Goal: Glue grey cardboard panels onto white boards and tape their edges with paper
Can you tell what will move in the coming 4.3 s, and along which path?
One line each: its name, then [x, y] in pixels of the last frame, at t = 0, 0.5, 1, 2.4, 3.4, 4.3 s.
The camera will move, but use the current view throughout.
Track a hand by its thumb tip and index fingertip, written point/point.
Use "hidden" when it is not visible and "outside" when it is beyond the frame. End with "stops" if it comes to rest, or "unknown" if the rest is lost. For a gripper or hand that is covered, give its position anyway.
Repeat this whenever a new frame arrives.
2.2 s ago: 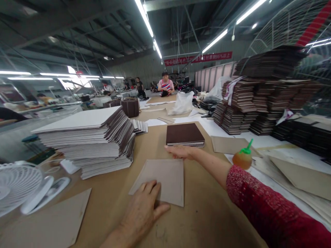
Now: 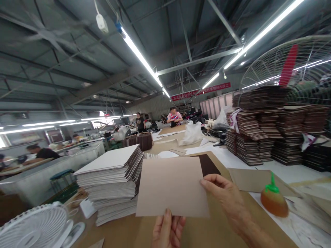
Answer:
grey cardboard panel: [172, 185] hidden hidden [285, 155] hidden outside
white board with dark edges: [111, 158] [111, 158] [114, 155] outside outside outside

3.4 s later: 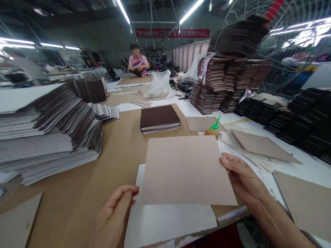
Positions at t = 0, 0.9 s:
left hand: [135, 192]/[140, 191] [134, 184]/[133, 182]

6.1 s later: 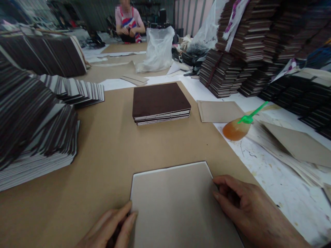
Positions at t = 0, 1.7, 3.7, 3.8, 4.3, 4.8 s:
grey cardboard panel: [178, 210] [179, 216] [178, 224] stops
glue bottle with green nozzle: [237, 128] [237, 128] hidden [240, 146] [228, 159] [189, 166]
right hand: [218, 193]/[214, 194] [209, 205]/[197, 202] unknown

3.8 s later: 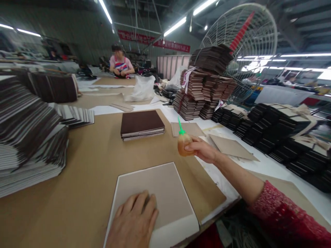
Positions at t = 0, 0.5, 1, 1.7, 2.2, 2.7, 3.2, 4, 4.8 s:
glue bottle with green nozzle: [185, 143] [177, 149] [157, 155] [137, 159] [129, 158] [129, 157] [149, 151] [123, 158] [143, 152]
left hand: [146, 212]/[155, 201] [148, 211]/[155, 198] [152, 207]/[156, 196] stops
right hand: [186, 147]/[183, 141] [180, 146]/[176, 142] [154, 160]/[159, 149] [132, 167]/[139, 158] [130, 163]/[132, 154] [132, 161]/[133, 153] [149, 157]/[150, 150] [125, 163]/[125, 154] [145, 156]/[146, 149]

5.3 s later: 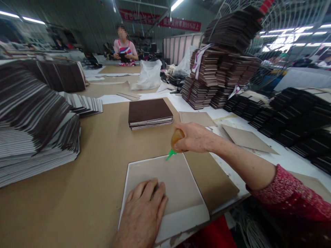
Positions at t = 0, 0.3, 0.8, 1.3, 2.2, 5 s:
glue bottle with green nozzle: [177, 140] [190, 137] [194, 139] [177, 149] [184, 132] [179, 136]
right hand: [178, 148]/[178, 138] [191, 144]/[192, 136] [195, 143]/[195, 136] [176, 150]/[177, 144] [184, 137]/[187, 128] unknown

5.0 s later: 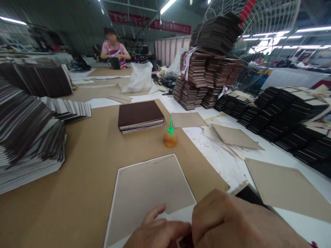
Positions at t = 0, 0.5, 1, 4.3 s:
white paper strip: hidden [160, 197] [149, 169] [150, 167]

